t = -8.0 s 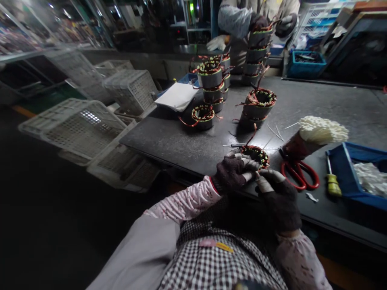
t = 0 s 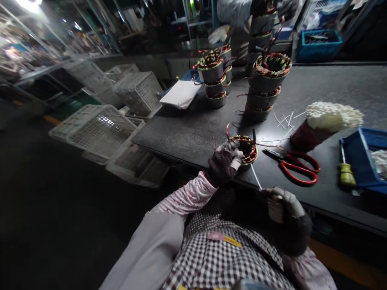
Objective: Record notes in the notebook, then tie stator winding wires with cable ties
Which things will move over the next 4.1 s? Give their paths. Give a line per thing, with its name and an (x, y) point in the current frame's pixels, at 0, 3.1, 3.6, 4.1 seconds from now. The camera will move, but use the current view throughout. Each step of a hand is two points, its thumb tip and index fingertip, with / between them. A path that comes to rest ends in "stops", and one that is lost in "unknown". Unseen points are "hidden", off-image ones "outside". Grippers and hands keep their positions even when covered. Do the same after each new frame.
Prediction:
wound motor stator: (243, 151) (254, 154) stops
white cable tie: hidden hidden (267, 183) (261, 170)
left hand: (240, 156)/(242, 150) (255, 169)/(255, 167) (255, 159)/(258, 153) (259, 159)/(259, 156)
right hand: (266, 197)/(260, 188) (338, 126)/(344, 127) (288, 203)/(281, 205) (266, 178)/(269, 172)

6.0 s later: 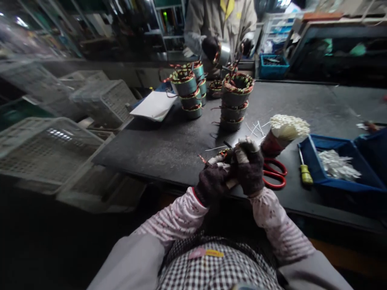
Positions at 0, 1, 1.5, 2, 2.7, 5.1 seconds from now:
wound motor stator: (225, 163) (238, 162) (238, 163) (239, 162) (236, 162) (234, 166)
red-handled scissors: (273, 172) (273, 172) (273, 172) (273, 172) (273, 172) (276, 183)
white cable tie: hidden hidden hidden (241, 186) (239, 179) (253, 177)
left hand: (242, 180)/(241, 173) (241, 171)/(242, 162) (234, 171)/(240, 161) (234, 169)/(238, 156) (237, 177)/(239, 172) (235, 182)/(234, 161)

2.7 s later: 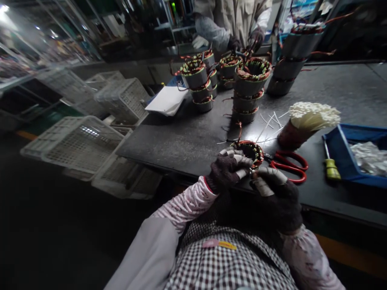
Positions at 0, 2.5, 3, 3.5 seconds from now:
red-handled scissors: (287, 165) (293, 178) (285, 174) (281, 185)
white cable tie: (252, 172) (267, 170) (267, 170) hidden
left hand: (249, 170)/(252, 165) (247, 175)/(246, 154) (246, 172)/(246, 152) (244, 173)/(244, 151)
right hand: (253, 176)/(252, 171) (281, 179)/(278, 176) (284, 180)/(281, 164) (280, 189)/(280, 174)

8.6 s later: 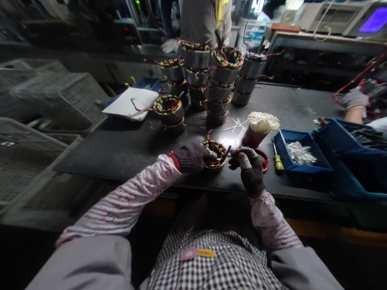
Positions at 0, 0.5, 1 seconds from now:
left hand: (207, 162)/(218, 160) (218, 165)/(212, 163) (213, 171)/(209, 155)
right hand: (239, 155)/(235, 154) (264, 130)/(268, 131) (271, 170)/(271, 176)

